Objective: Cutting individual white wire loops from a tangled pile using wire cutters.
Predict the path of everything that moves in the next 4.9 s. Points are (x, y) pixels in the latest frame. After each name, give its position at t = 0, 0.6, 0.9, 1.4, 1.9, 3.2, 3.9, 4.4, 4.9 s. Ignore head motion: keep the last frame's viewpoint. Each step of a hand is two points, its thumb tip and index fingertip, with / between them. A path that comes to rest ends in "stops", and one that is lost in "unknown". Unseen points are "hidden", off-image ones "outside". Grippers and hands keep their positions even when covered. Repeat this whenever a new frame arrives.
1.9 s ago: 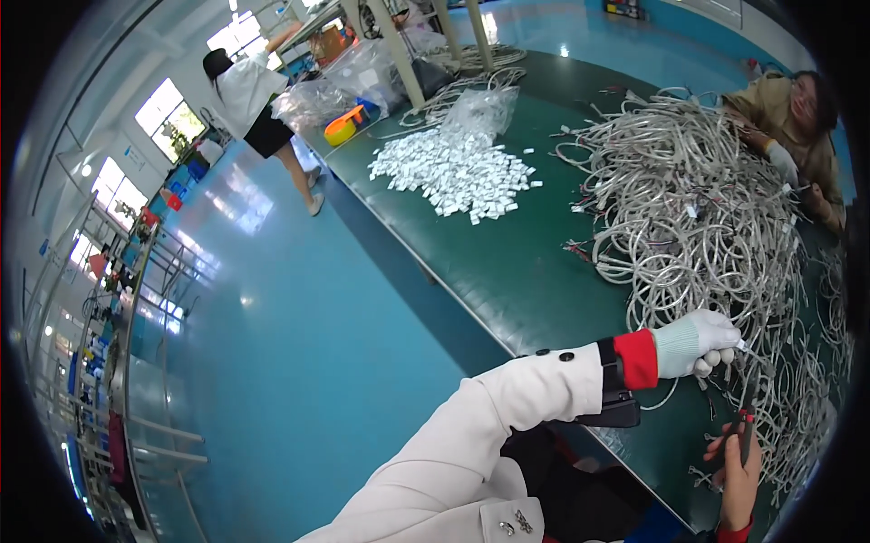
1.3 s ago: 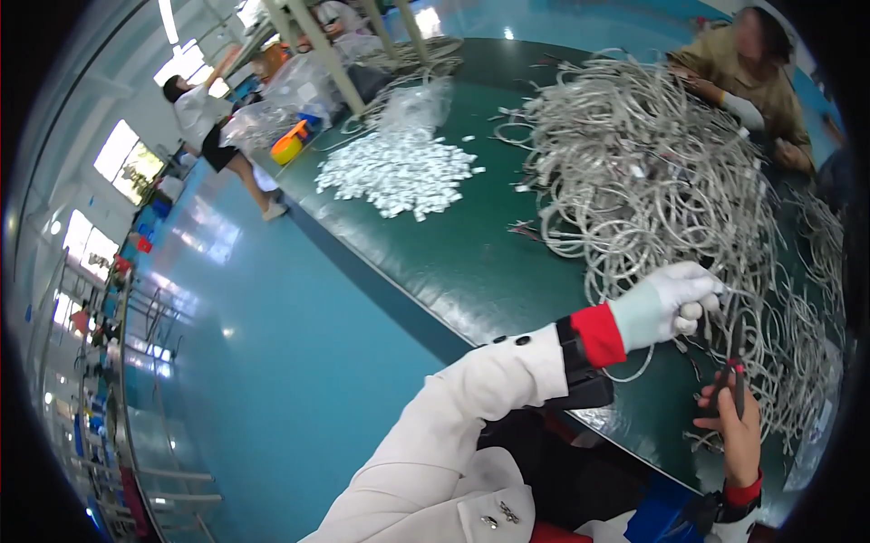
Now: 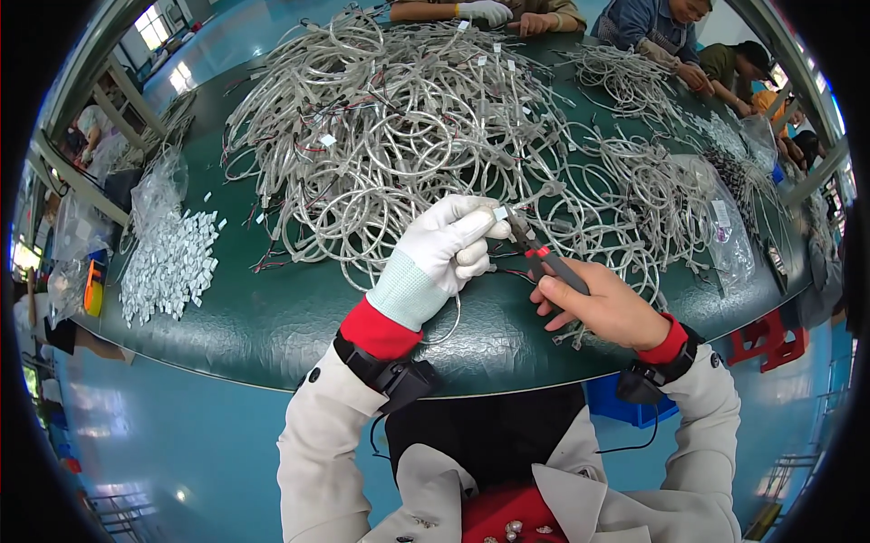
red and gray wire cutters: (540, 254) (541, 252) (539, 250) (539, 253) (544, 242) (513, 76) (532, 265) (534, 259) (628, 211)
white cable with connector: hidden hidden hidden hidden hidden (513, 119) (566, 223) hidden hidden
left hand: (480, 207)/(496, 210) (481, 210)/(497, 212) (483, 210)/(497, 209) (481, 211)/(496, 212) (465, 204)/(491, 204) (491, 232)/(506, 231) (482, 204)/(501, 230) (516, 262)/(521, 253) (533, 245)/(536, 259)
right hand: (543, 284)/(535, 286) (545, 277)/(539, 289) (544, 281)/(534, 282) (542, 282)/(535, 289) (546, 257)/(553, 279) (514, 104)/(525, 93) (563, 228)/(548, 216) (560, 230)/(543, 213) (612, 232)/(603, 212)

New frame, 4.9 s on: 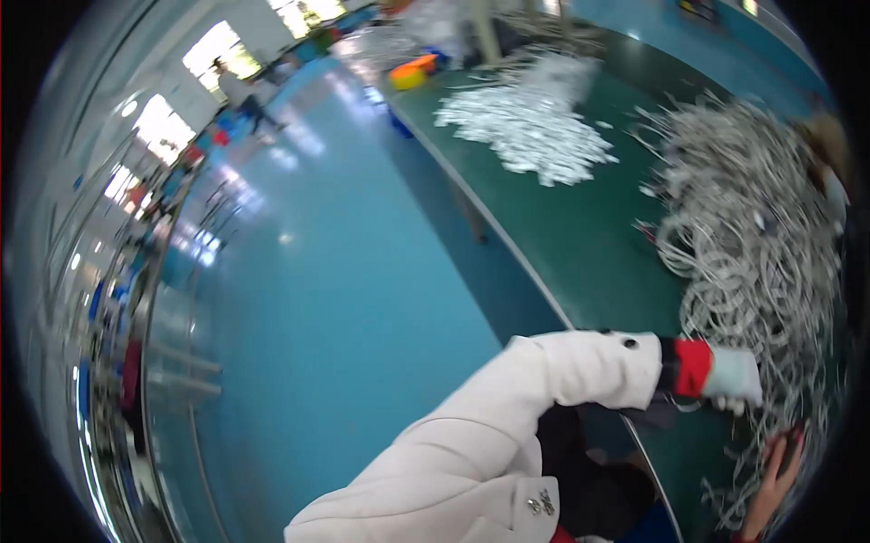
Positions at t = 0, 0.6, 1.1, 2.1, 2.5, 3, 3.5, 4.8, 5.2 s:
red and gray wire cutters: (794, 437) (753, 443) (745, 437) (744, 429) (745, 429) (742, 428) (737, 422) (797, 283) (804, 343)
white cable with connector: hidden (774, 403) (792, 388) (787, 396) (787, 397) (786, 398) (783, 399) hidden hidden
left hand: (751, 399)/(742, 409) (742, 385)/(729, 394) (760, 368)/(751, 384) (754, 384)/(745, 395) (754, 385)/(746, 394) (754, 381)/(745, 392) (752, 381)/(744, 393) (736, 377)/(729, 377) (734, 378)/(741, 379)
right hand: (778, 441)/(786, 423) (741, 462)/(731, 459) (733, 458)/(718, 464) (733, 450)/(720, 458) (734, 448)/(718, 467) (731, 446)/(722, 457) (728, 440)/(724, 447) (801, 315)/(807, 308) (818, 357)/(822, 358)

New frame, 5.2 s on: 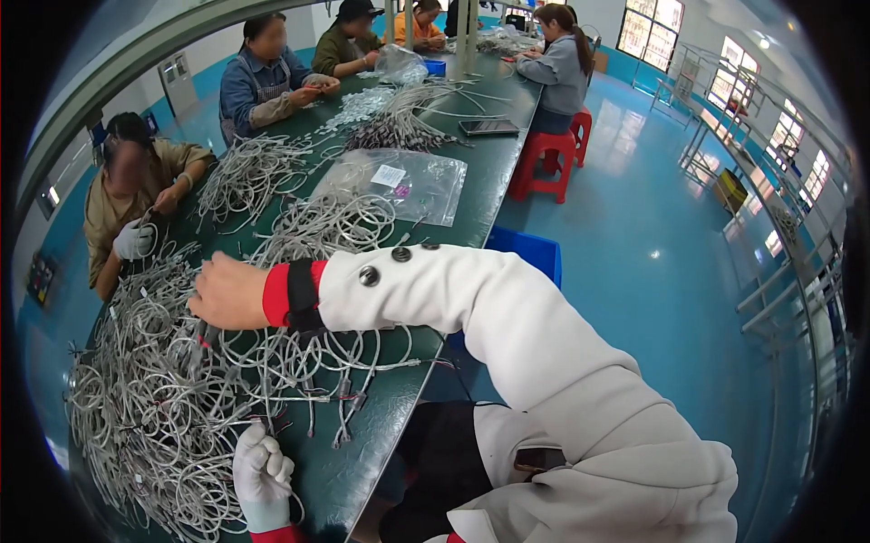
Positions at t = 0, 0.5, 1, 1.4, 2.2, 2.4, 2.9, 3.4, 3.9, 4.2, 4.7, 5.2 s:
red and gray wire cutters: (205, 341) (267, 104) (200, 329) (221, 337) (222, 375) (216, 377) (282, 392) (286, 407) (284, 402) stops
white cable with connector: (197, 278) (215, 135) (220, 348) (238, 368) (244, 381) (233, 368) (239, 372) (222, 380) (231, 380) (231, 380) (231, 382) (237, 377)
left hand: (255, 449)/(256, 429) (259, 445)/(263, 427) (237, 449)/(245, 433) (236, 438)/(252, 428) (247, 439)/(258, 438) (239, 438)/(251, 437) (233, 438)/(244, 433) (235, 431)/(248, 427) (244, 431)/(257, 425) stops
right hand: (213, 306)/(213, 296) (260, 170)/(264, 166) (212, 370)/(216, 368) (230, 392)/(233, 380) (234, 413)/(237, 401) (230, 404)/(240, 392) (298, 411)/(317, 397) (302, 426)/(327, 410) (303, 420)/(326, 407) (303, 417)/(329, 402) (308, 417)/(332, 405) (304, 415)/(324, 403)

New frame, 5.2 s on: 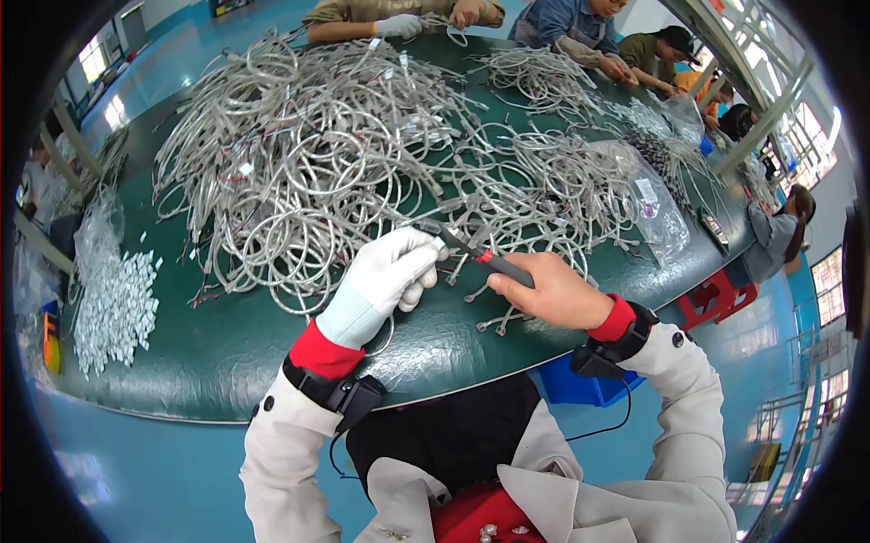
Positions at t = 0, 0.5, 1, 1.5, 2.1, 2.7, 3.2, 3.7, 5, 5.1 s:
red and gray wire cutters: (487, 258) (547, 276) (490, 100) (464, 91) (570, 71) (518, 114) (531, 207) (486, 264) stops
white cable with connector: (476, 201) (480, 223) hidden hidden hidden hidden hidden hidden hidden hidden
white cable with connector: hidden hidden hidden (465, 123) (562, 66) (485, 124) (470, 185) hidden (477, 201) (477, 201)
left hand: (432, 248)/(439, 255) (413, 234)/(426, 244) (415, 265)/(406, 263) (425, 285)/(444, 270) (410, 245)/(432, 250) (420, 242)/(425, 249) (419, 238)/(429, 247) unknown
right hand: (493, 283)/(505, 290) (562, 296)/(578, 296) (503, 132)/(511, 125) (474, 113)/(483, 114) (547, 92)/(544, 95) (485, 164)/(491, 166) (532, 231)/(527, 246) (494, 293)/(496, 304) stops

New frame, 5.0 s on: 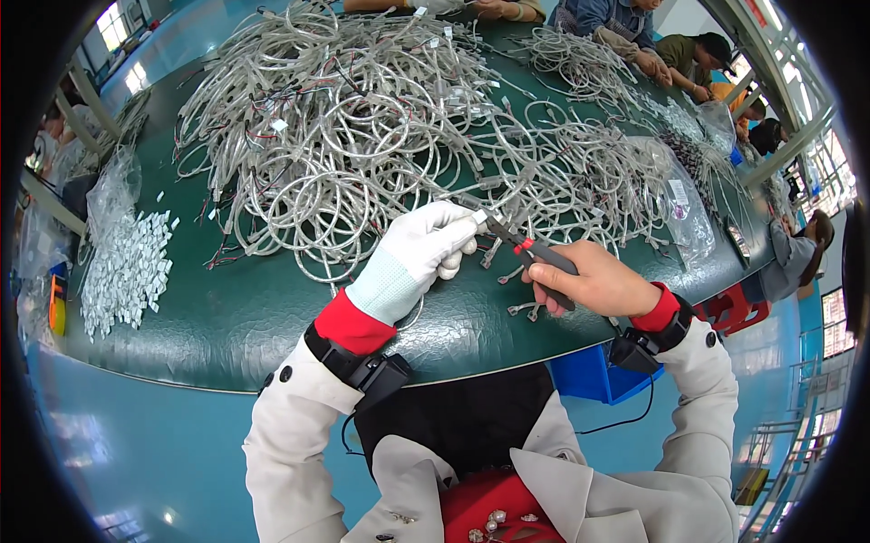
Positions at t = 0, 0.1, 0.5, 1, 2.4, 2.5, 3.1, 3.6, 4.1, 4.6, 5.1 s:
red and gray wire cutters: (525, 247) (525, 247) (521, 249) (594, 116) (560, 99) (551, 111) (579, 108) (623, 115) (528, 259) (523, 258) (524, 267)
white cable with connector: hidden hidden hidden hidden (537, 108) (533, 113) (543, 108) (575, 83) (540, 208) (540, 206) (540, 213)
left hand: (472, 221)/(477, 226) (472, 221)/(478, 226) (468, 219)/(475, 225) (452, 210)/(460, 220) (453, 217)/(475, 223) (454, 217)/(477, 225) (454, 216)/(471, 225) (453, 211)/(473, 225) (472, 221)/(488, 236) (453, 198)/(476, 203) (454, 201)/(456, 213)
right hand: (532, 272)/(534, 288) (532, 272)/(534, 289) (525, 274)/(532, 291) (593, 156)/(597, 160) (573, 124)/(576, 111) (570, 136)/(573, 124) (596, 136)/(595, 124) (629, 138)/(625, 119) (553, 224)/(544, 209) (551, 226)/(541, 216) (547, 228)/(541, 221)

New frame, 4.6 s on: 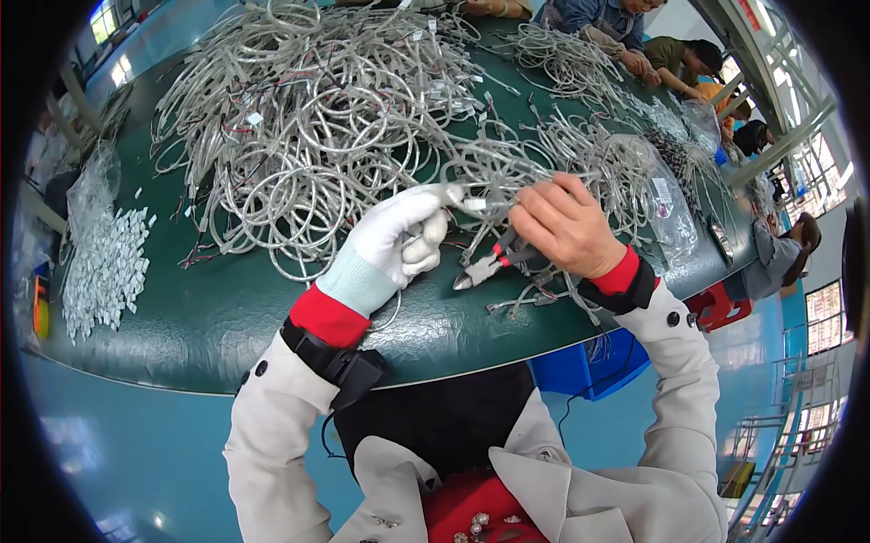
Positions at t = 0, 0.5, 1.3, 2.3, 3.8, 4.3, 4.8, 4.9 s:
red and gray wire cutters: (502, 257) (502, 266) (535, 320) (525, 294) (518, 297) (619, 197) (504, 152) (526, 126)
white cable with connector: (519, 204) (519, 212) (528, 224) (531, 237) (524, 235) (522, 213) hidden hidden
left hand: (429, 196)/(454, 200) (431, 199)/(432, 211) (467, 260)/(471, 279) (479, 265)/(480, 281) (477, 261)/(481, 283) (470, 249)/(475, 271) (445, 259)/(437, 260) (448, 261)/(438, 257)
right hand: (530, 225)/(520, 214) (526, 226)/(520, 220) (545, 350)/(547, 348) (533, 320)/(534, 339) (525, 319)/(533, 339) (602, 236)/(600, 232) (542, 176)/(537, 163) (548, 164)/(545, 154)

